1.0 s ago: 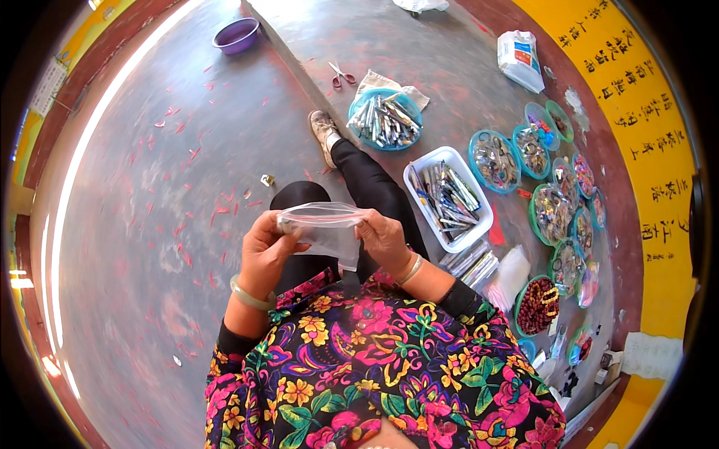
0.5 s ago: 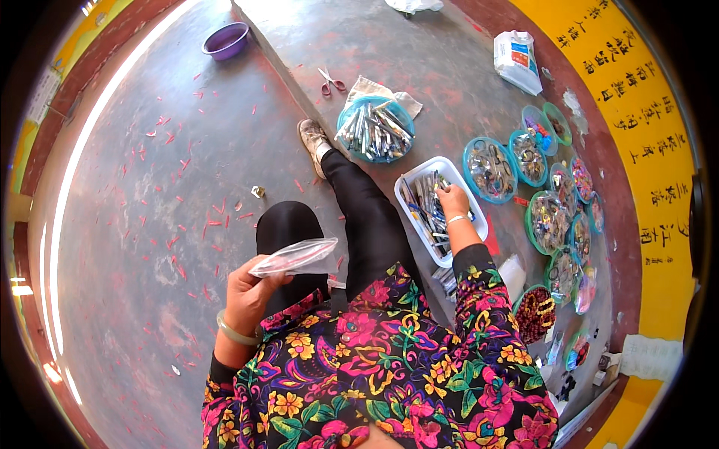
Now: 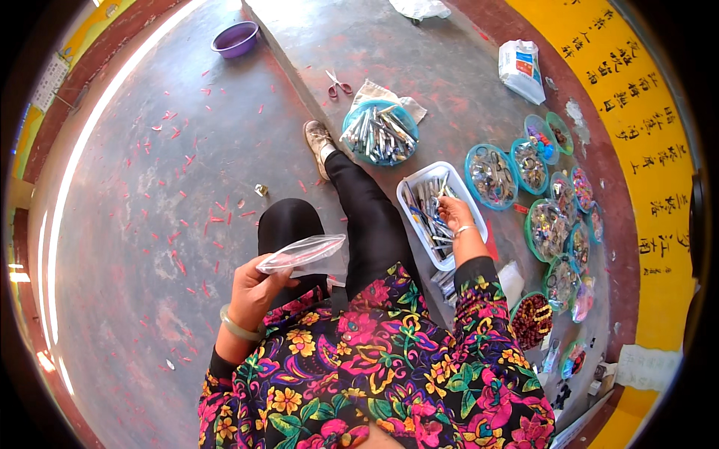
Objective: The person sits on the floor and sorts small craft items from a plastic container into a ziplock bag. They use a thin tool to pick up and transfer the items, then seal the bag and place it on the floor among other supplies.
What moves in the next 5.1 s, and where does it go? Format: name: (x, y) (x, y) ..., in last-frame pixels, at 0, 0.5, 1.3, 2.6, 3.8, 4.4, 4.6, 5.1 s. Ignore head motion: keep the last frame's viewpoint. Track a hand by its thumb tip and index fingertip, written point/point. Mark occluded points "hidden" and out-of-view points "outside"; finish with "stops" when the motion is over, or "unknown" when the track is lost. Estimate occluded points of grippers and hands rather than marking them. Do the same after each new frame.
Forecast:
clear ziplock bag: (307, 257) (307, 265) (307, 271) (290, 289) (286, 260) (289, 249) (292, 252) (297, 256)
blue and black pen: (442, 193) (440, 215) (336, 239) (279, 268) (259, 259) (255, 258) (259, 260) hidden
left hand: (287, 268)/(293, 260) (283, 274)/(291, 265) (294, 279)/(301, 267) (287, 276)/(295, 263) (273, 266)/(278, 260) (272, 263)/(275, 247) (275, 266)/(278, 251) (280, 268)/(287, 258)
right hand: (440, 198)/(441, 197) (446, 212)/(436, 206) (355, 219)/(381, 174) (289, 268)/(283, 259) (317, 228)/(315, 230) (429, 209)/(426, 208) (467, 233)/(469, 229) (469, 220)/(473, 213)

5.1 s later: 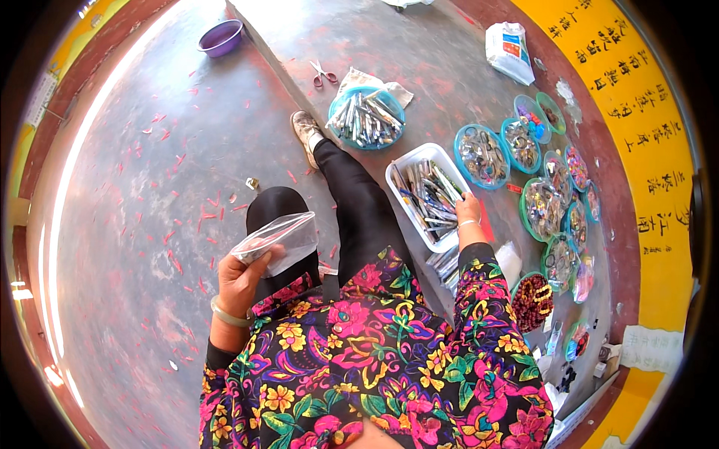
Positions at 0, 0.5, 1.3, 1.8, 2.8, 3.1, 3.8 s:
clear ziplock bag: (282, 242) (283, 242) (288, 249) (287, 251) (268, 267) (276, 263) (283, 266)
white pen with yellowish band: (448, 184) (451, 188) (317, 211) (275, 242) (259, 252) hidden hidden
right hand: (459, 200)/(463, 193) (462, 204)/(466, 202) (359, 195)/(357, 178) (283, 232)/(271, 224) (262, 250)/(250, 227) (288, 249)/(287, 241) (300, 255)/(297, 247)

